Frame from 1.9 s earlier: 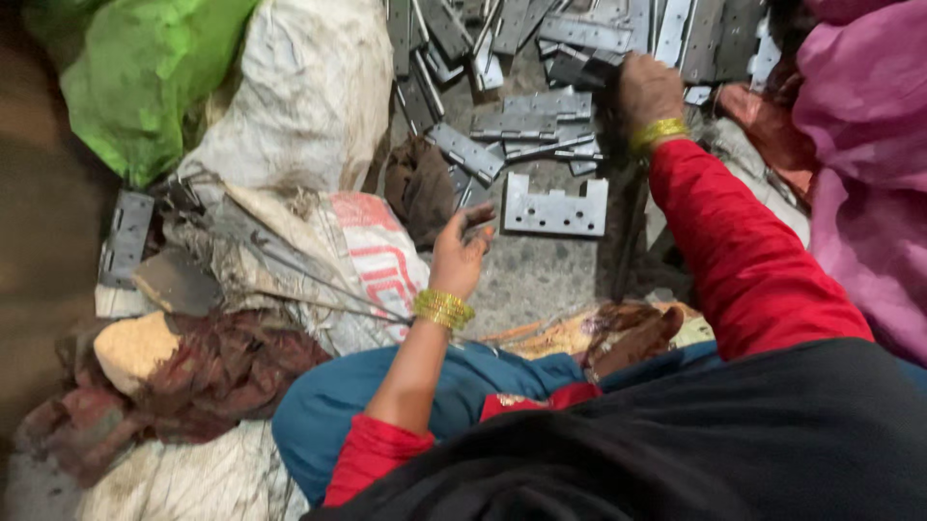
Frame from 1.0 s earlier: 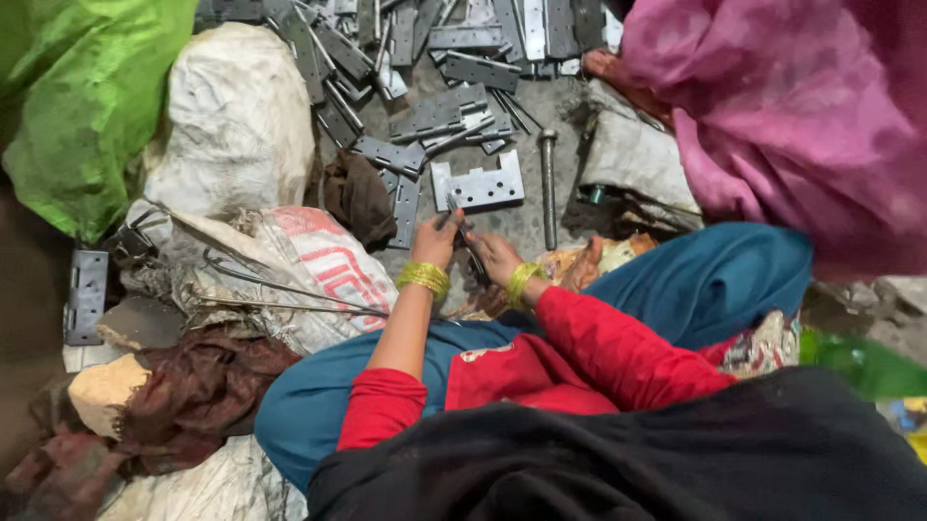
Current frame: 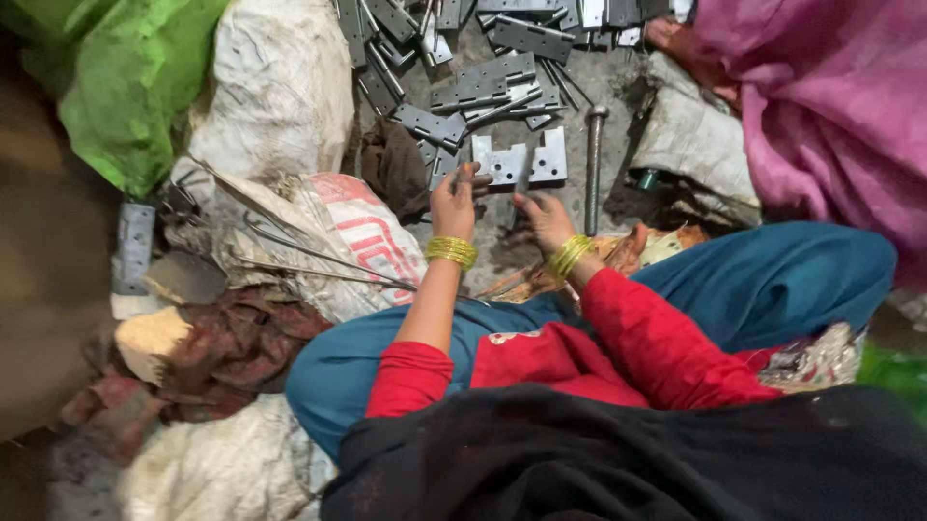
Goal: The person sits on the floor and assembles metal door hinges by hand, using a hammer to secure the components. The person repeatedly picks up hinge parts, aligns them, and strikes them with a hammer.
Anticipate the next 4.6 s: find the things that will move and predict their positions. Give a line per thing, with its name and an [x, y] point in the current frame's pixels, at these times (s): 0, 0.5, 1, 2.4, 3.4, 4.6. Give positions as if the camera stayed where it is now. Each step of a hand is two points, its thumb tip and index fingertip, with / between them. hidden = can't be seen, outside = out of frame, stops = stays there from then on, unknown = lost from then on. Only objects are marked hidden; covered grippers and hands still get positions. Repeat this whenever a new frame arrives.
steel door hinge: [521, 181] [531, 167] [509, 199] [437, 182] [446, 173] [482, 184]
steel door hinge: [503, 107] [503, 107] [503, 107] [479, 143] [538, 197] [515, 193]
left hand: [467, 161]/[479, 163] [477, 174]/[484, 177] [490, 185]/[489, 197] [433, 176]/[428, 174] [444, 164]/[440, 163] [503, 181]/[481, 175]
right hand: [517, 194]/[512, 197] [533, 200]/[532, 188] [527, 204]/[524, 213] [514, 123]/[500, 105] [537, 195]/[528, 198] [535, 192]/[539, 190]

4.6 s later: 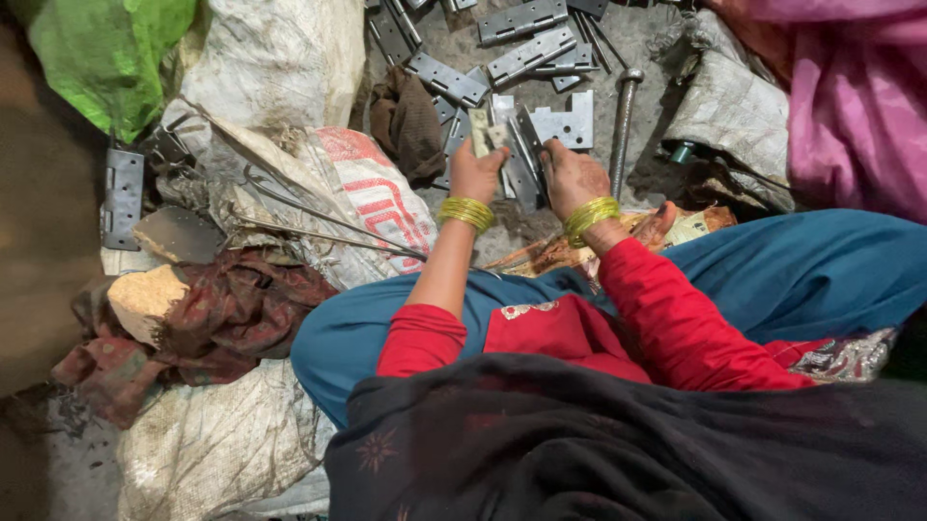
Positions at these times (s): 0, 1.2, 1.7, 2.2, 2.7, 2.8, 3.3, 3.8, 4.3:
steel door hinge: [490, 145] [458, 139] [478, 143] [480, 157] [481, 157] [479, 155] [484, 145] [472, 147] [456, 118]
steel door hinge: [524, 156] [472, 130] [493, 145] [492, 159] [488, 158] [486, 157] [497, 153] [483, 147] [462, 120]
steel door hinge: [530, 56] [557, 150] [567, 141] [537, 157] [554, 143] [566, 119] [525, 158] [523, 152] [468, 111]
steel door hinge: [559, 62] [559, 62] [559, 62] [559, 62] [559, 62] [559, 62] [559, 62] [559, 62] [536, 66]
left hand: [513, 143]/[489, 135] [469, 121]/[458, 112] [491, 137]/[482, 142] [498, 148]/[481, 133] [491, 142]/[478, 129] [488, 142]/[476, 129] [519, 144]/[495, 132] [488, 136]/[481, 128] [463, 123]/[470, 99]
right hand: [546, 156]/[550, 154] [559, 136]/[560, 132] [569, 155]/[571, 145] [544, 174]/[554, 164] [551, 165]/[548, 158] [558, 160]/[555, 147] [533, 173]/[532, 160] [551, 161]/[542, 151] [560, 64]/[551, 45]

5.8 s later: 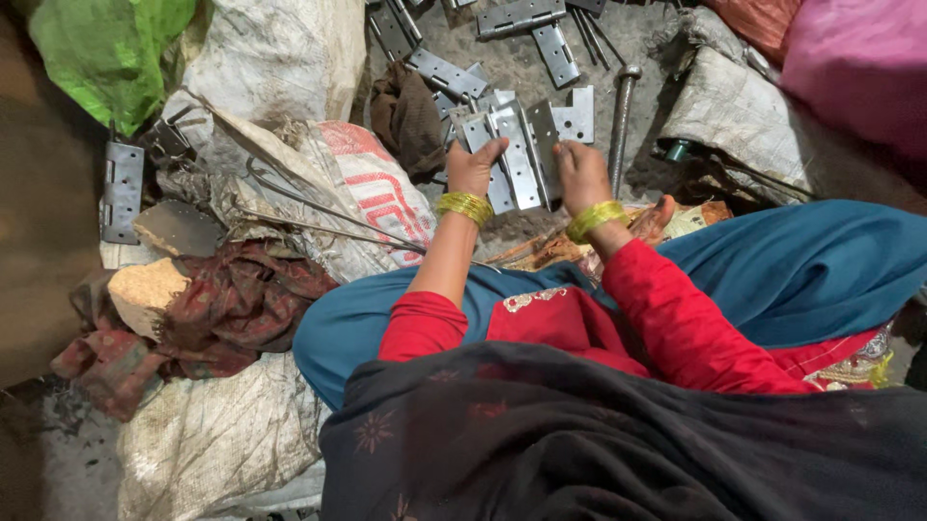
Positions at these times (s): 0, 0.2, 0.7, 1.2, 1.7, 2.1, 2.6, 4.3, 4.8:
long steel bolt used as a hammer: [620, 130] [620, 130] [623, 124] [739, 17] [657, 114] [729, 89] [614, 130] hidden [623, 113]
steel door hinge: [479, 152] [481, 152] [518, 95] [544, 109] [556, 110] [560, 115] [555, 119] hidden hidden
steel door hinge: [490, 156] [489, 152] [518, 95] [544, 109] [556, 110] [560, 115] [555, 119] hidden hidden
steel door hinge: [500, 156] [497, 152] [518, 95] [544, 109] [556, 110] [560, 115] [555, 119] hidden hidden
steel door hinge: [533, 153] [513, 147] [519, 95] [544, 109] [556, 110] [560, 115] [555, 119] hidden hidden
steel door hinge: [520, 16] [520, 16] [520, 16] [520, 16] [520, 16] [520, 16] [520, 16] [511, 55] [527, 159]
left hand: [503, 136]/[490, 125] [481, 129]/[483, 126] [545, 103]/[505, 76] [555, 127]/[542, 103] [563, 126]/[544, 99] [565, 132]/[550, 109] [563, 125]/[547, 104] [523, 63]/[496, 74] [501, 133]/[499, 139]
right hand: [555, 142]/[553, 151] [555, 140]/[552, 140] [596, 170]/[622, 156] [663, 103]/[663, 80] [618, 129]/[635, 94] [649, 120]/[659, 83] [615, 132]/[627, 135] unknown

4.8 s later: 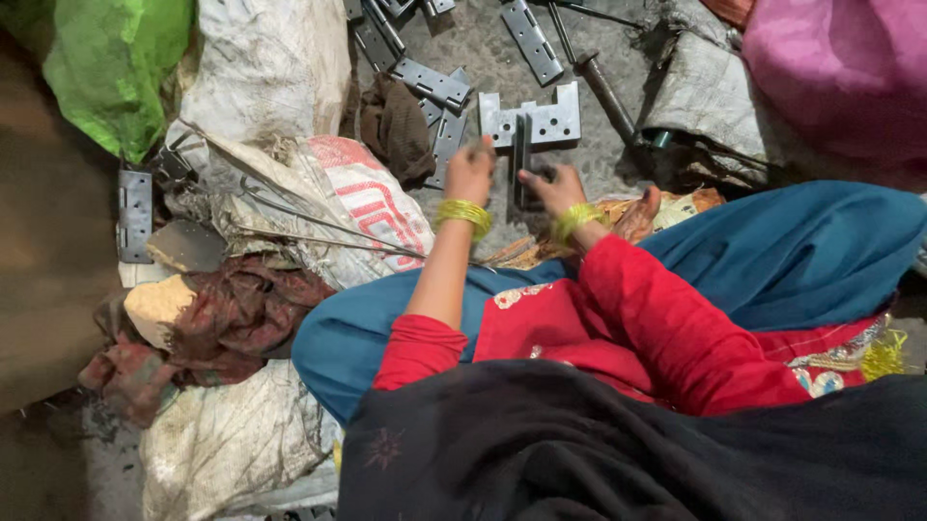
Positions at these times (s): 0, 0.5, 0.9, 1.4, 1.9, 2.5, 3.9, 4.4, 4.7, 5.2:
steel door hinge: [521, 159] [469, 134] [453, 137] [484, 146] [472, 144] [458, 140] [473, 145] [488, 154] [425, 151] [403, 153]
steel door hinge: [532, 41] [526, 29] [528, 45] [522, 153] [513, 153] [483, 132] [474, 146] [493, 155] [426, 145] [397, 143]
dark steel door hinge: outside outside outside outside outside outside [533, 155] [510, 160] [438, 146] [414, 146]
steel door hinge: [432, 82] [432, 82] [432, 82] [432, 82] [432, 82] [432, 82] [432, 82] [432, 82] [432, 82] [451, 46]
left hand: [494, 134]/[494, 141] [456, 134]/[461, 139] [454, 132]/[447, 124] [503, 136]/[480, 133] [496, 138]/[482, 137] [472, 140]/[468, 131] [486, 142]/[473, 127] [506, 144]/[505, 135] [436, 130]/[429, 133] [402, 133]/[363, 148]
right hand: [519, 171]/[522, 165] [533, 76]/[548, 71] [529, 54]/[545, 47] [531, 171]/[533, 164] [536, 158]/[531, 164] [532, 138]/[526, 137] [549, 167]/[547, 167] [554, 136]/[555, 138] [490, 97]/[496, 82] [483, 67]/[485, 56]

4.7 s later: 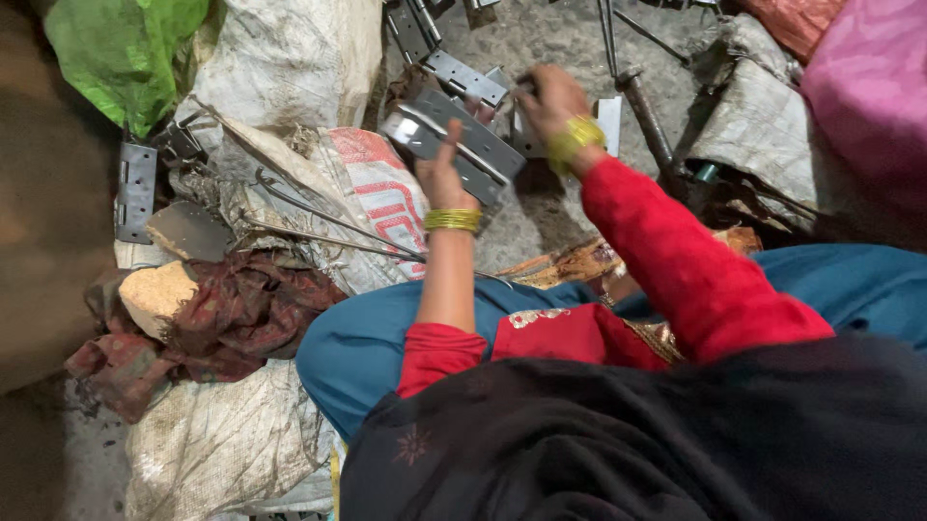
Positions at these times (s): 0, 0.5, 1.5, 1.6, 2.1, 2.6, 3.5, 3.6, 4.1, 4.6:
steel door hinge: [446, 148] [426, 149] [503, 159] [505, 156] [504, 163] [500, 156] [500, 154] [506, 160] [514, 160] [511, 137]
steel door hinge: [453, 148] [433, 148] [512, 164] [514, 161] [511, 166] [504, 158] [503, 154] [509, 162] [518, 163] [514, 138]
dark steel door hinge: [461, 145] [439, 144] [519, 169] [521, 166] [519, 170] [508, 160] [506, 155] [514, 164] [524, 167] [517, 135]
steel door hinge: [465, 80] [488, 43] [545, 179] [546, 177] [542, 173] [563, 156] [567, 170] [550, 156] [547, 164] [559, 181]
left hand: [460, 127]/[451, 128] [426, 128]/[382, 137] [543, 150]/[534, 141] [542, 150]/[533, 139] [537, 152]/[531, 142] [518, 133]/[506, 130] [516, 147]/[517, 137] [532, 152]/[525, 140] [549, 159]/[532, 134] [536, 159]/[530, 143]
right hand: [518, 97]/[527, 82] [515, 64]/[518, 53] [551, 173]/[554, 160] [552, 171]/[553, 158] [549, 173]/[547, 168] [576, 148]/[560, 152] [581, 180]/[579, 163] [566, 177]/[567, 174] [556, 174]/[559, 175] [570, 175]/[561, 169]

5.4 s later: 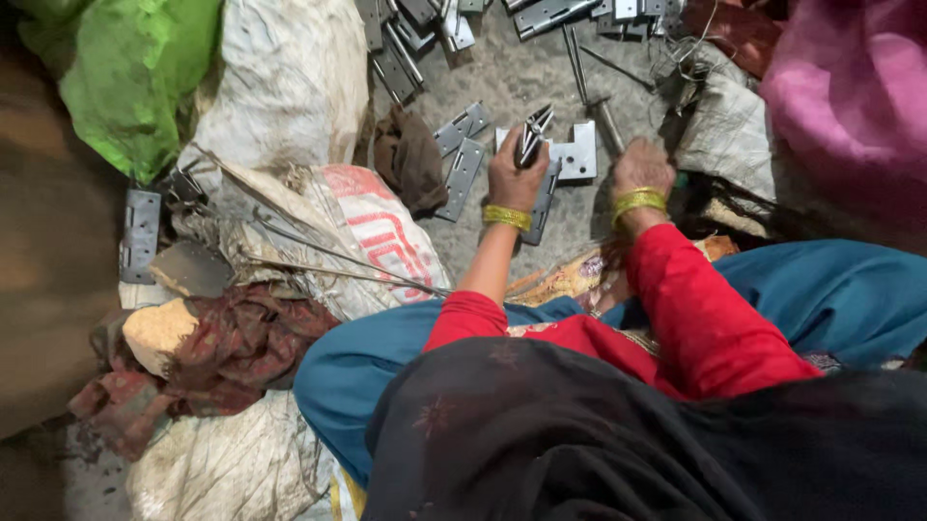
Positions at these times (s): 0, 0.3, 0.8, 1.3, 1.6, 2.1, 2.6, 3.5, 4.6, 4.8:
long steel bolt used as a hammer: [613, 135] [676, 60] [559, 149] [588, 163] [602, 170] stops
steel door hinge: [532, 137] [534, 140] [534, 142] [610, 136] [919, 131] hidden hidden hidden hidden hidden
steel door hinge: [532, 137] [534, 140] [534, 142] [610, 136] [919, 131] hidden hidden hidden hidden hidden
dark steel door hinge: [532, 137] [534, 140] [534, 142] [610, 136] [919, 131] hidden hidden hidden hidden hidden
steel door hinge: [458, 179] [458, 179] [458, 179] [458, 179] [445, 156] [456, 126] [516, 173] [507, 181] [466, 160] [393, 149]
left hand: [547, 141]/[530, 130] [549, 147]/[534, 135] [552, 145]/[537, 129] [567, 139]/[555, 137] [437, 169]/[415, 152] [464, 129]/[448, 110] [490, 166]/[496, 144] [504, 171]/[506, 172] [449, 154]/[449, 150] [393, 149]/[386, 140]
right hand: [629, 146]/[635, 144] [612, 130]/[609, 127] [592, 158]/[600, 158] [605, 165]/[588, 176] [839, 178]/[870, 167] [869, 142]/outside [522, 215]/[512, 195] [522, 191]/[520, 213] [489, 153]/[479, 166] [468, 137]/[460, 118]

